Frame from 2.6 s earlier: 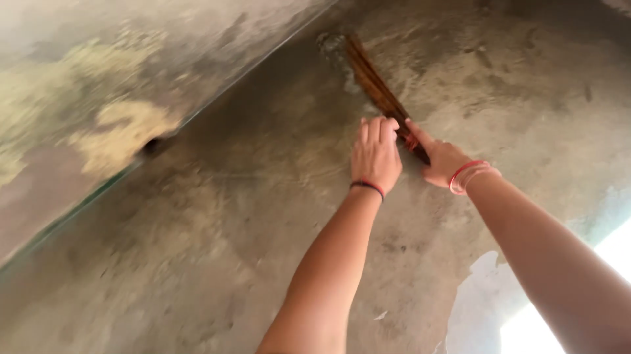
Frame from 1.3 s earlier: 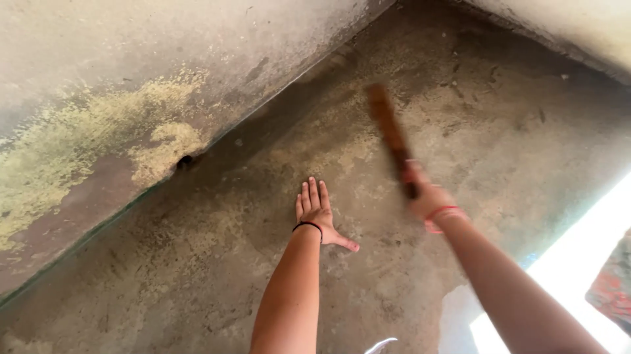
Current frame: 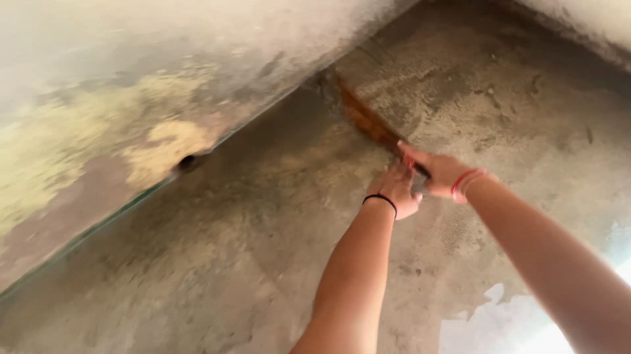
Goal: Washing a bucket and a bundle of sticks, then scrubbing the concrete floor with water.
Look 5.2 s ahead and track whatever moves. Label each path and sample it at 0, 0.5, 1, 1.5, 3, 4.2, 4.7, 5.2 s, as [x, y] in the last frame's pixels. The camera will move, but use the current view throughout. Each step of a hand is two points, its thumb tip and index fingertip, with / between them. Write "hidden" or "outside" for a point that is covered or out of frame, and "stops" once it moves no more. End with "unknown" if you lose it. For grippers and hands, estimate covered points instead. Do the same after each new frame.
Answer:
brown stick broom tied with red string: [380, 130] [357, 137] [414, 161] [325, 165] [323, 163] [321, 162] [320, 167] [422, 102]
left hand: [414, 197]/[402, 164] [281, 257]/[220, 215] [276, 286]/[207, 226] [274, 283]/[205, 224] [272, 279]/[205, 220] [272, 278]/[207, 219] [271, 275]/[205, 219] [269, 266]/[201, 214]
right hand: [428, 186]/[397, 146] [381, 203]/[385, 155] [386, 222]/[415, 181] [343, 246]/[351, 191] [339, 249]/[348, 191] [339, 249]/[347, 190] [339, 248]/[348, 192] [408, 161]/[426, 125]

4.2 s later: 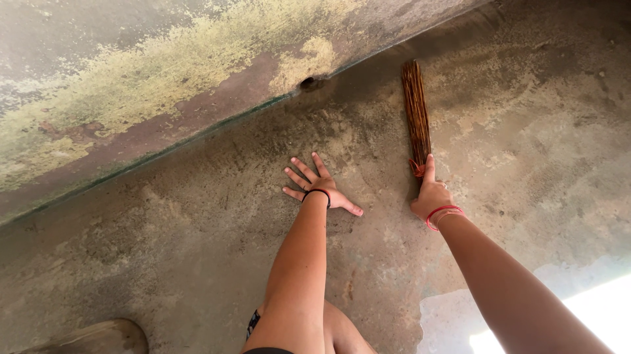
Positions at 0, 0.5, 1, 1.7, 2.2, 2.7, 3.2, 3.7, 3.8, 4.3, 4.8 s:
brown stick broom tied with red string: [418, 124] [416, 128] [526, 86] [498, 105] [432, 116] [381, 132] [478, 171] [531, 197] [566, 195] [530, 109] [545, 150]
left hand: [363, 213]/[310, 153] [363, 210]/[309, 153] [361, 202]/[306, 149] [359, 201]/[305, 146] [361, 198]/[307, 144] [360, 196]/[305, 141] [437, 192]/[427, 199] [501, 240]/[489, 216] [527, 237]/[517, 214] [498, 152]/[492, 131] [503, 195]/[501, 159]
right hand: [416, 205]/[437, 154] [418, 204]/[437, 156] [493, 142]/[522, 109] [469, 170]/[494, 131] [426, 187]/[443, 145] [390, 204]/[406, 164] [455, 236]/[476, 198] [534, 283]/[564, 241] [548, 277]/[600, 236] [528, 289]/[545, 223] [510, 243]/[535, 191]

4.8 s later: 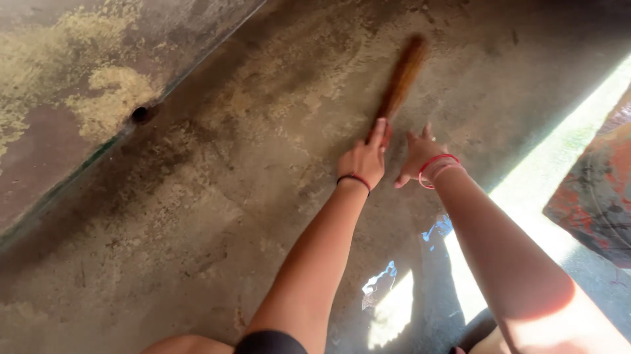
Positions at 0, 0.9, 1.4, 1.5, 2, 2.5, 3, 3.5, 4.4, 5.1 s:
brown stick broom tied with red string: [397, 93] [293, 86] [263, 109] [278, 94] [268, 84] [407, 179] [257, 153] [345, 274] outside [267, 191]
left hand: [378, 147]/[366, 114] [306, 152]/[284, 129] [288, 159]/[266, 136] [297, 158]/[276, 133] [278, 136]/[260, 114] [358, 216]/[363, 220] [252, 212]/[237, 177] [342, 333]/[280, 263] outside/[468, 320] [275, 267]/[283, 240]
right hand: [399, 189]/[410, 133] [354, 186]/[360, 142] [345, 229]/[350, 162] [344, 229]/[348, 161] [341, 232]/[343, 165] [429, 169]/[422, 156] [404, 217]/[408, 197] [439, 315]/[421, 263] outside [264, 200]/[270, 207]

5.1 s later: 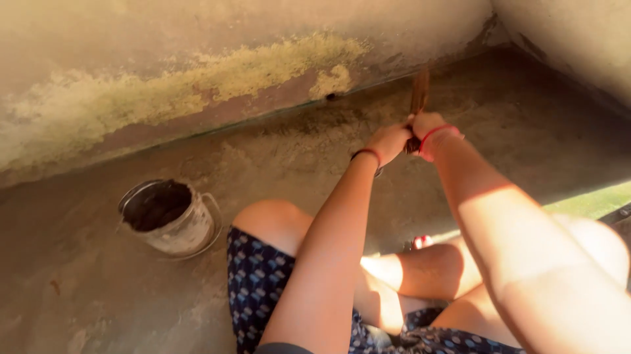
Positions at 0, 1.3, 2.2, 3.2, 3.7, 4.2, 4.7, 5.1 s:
brown stick broom tied with red string: [418, 108] [415, 132] [403, 129] [403, 129] [398, 130] stops
left hand: [410, 136]/[409, 139] [367, 201]/[327, 167] [361, 199]/[322, 165] stops
right hand: [413, 115]/[410, 123] [416, 161]/[423, 147] [402, 163]/[412, 145] [401, 163]/[410, 145] [400, 164]/[406, 146] stops

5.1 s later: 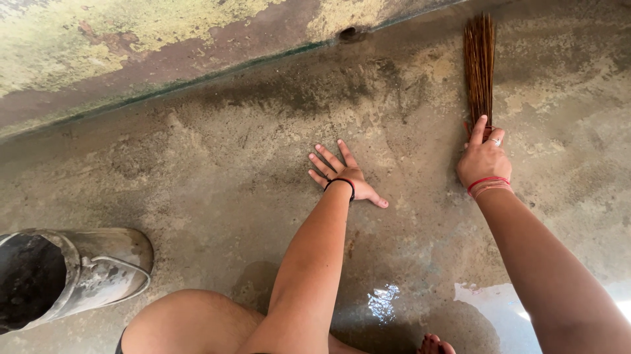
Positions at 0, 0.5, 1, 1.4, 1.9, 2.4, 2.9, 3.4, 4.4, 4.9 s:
brown stick broom tied with red string: [480, 84] [418, 89] [462, 92] [509, 96] [514, 84] [441, 90] [436, 84] [391, 106] [384, 123] [232, 168]
right hand: [467, 147]/[487, 116] [422, 143]/[442, 117] [444, 150]/[470, 122] [466, 130]/[504, 114] [460, 126]/[496, 111] [421, 137]/[453, 119] [405, 141]/[436, 115] [384, 156]/[407, 124] [352, 164]/[393, 144] [311, 221]/[293, 202]

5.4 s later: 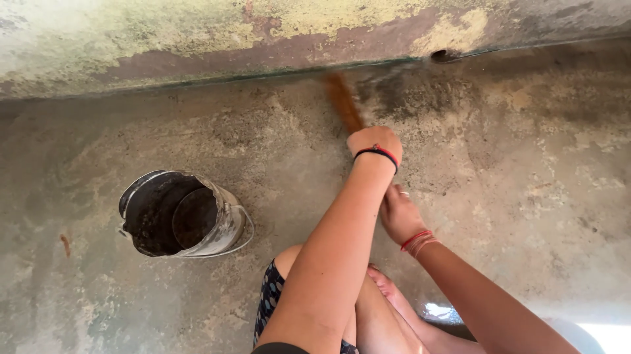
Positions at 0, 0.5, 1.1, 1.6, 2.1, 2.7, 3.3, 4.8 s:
brown stick broom tied with red string: [353, 120] [325, 126] [583, 132] [580, 136] [502, 182] [450, 142] [496, 141] [414, 135]
single thin stick: hidden hidden hidden hidden hidden [486, 67] [486, 67] [470, 75]
left hand: [386, 141]/[384, 144] [393, 140]/[392, 143] [400, 159]/[399, 150] [386, 173]/[387, 172] [397, 166]/[397, 166] [402, 152]/[401, 155] [397, 161]/[399, 161] [426, 165]/[408, 166]
right hand: [376, 200]/[379, 185] [348, 182]/[346, 162] [558, 161]/[595, 148] [540, 170]/[565, 153] [456, 183]/[485, 186] [424, 173]/[454, 165] [487, 181]/[517, 159] [463, 113]/[469, 98]

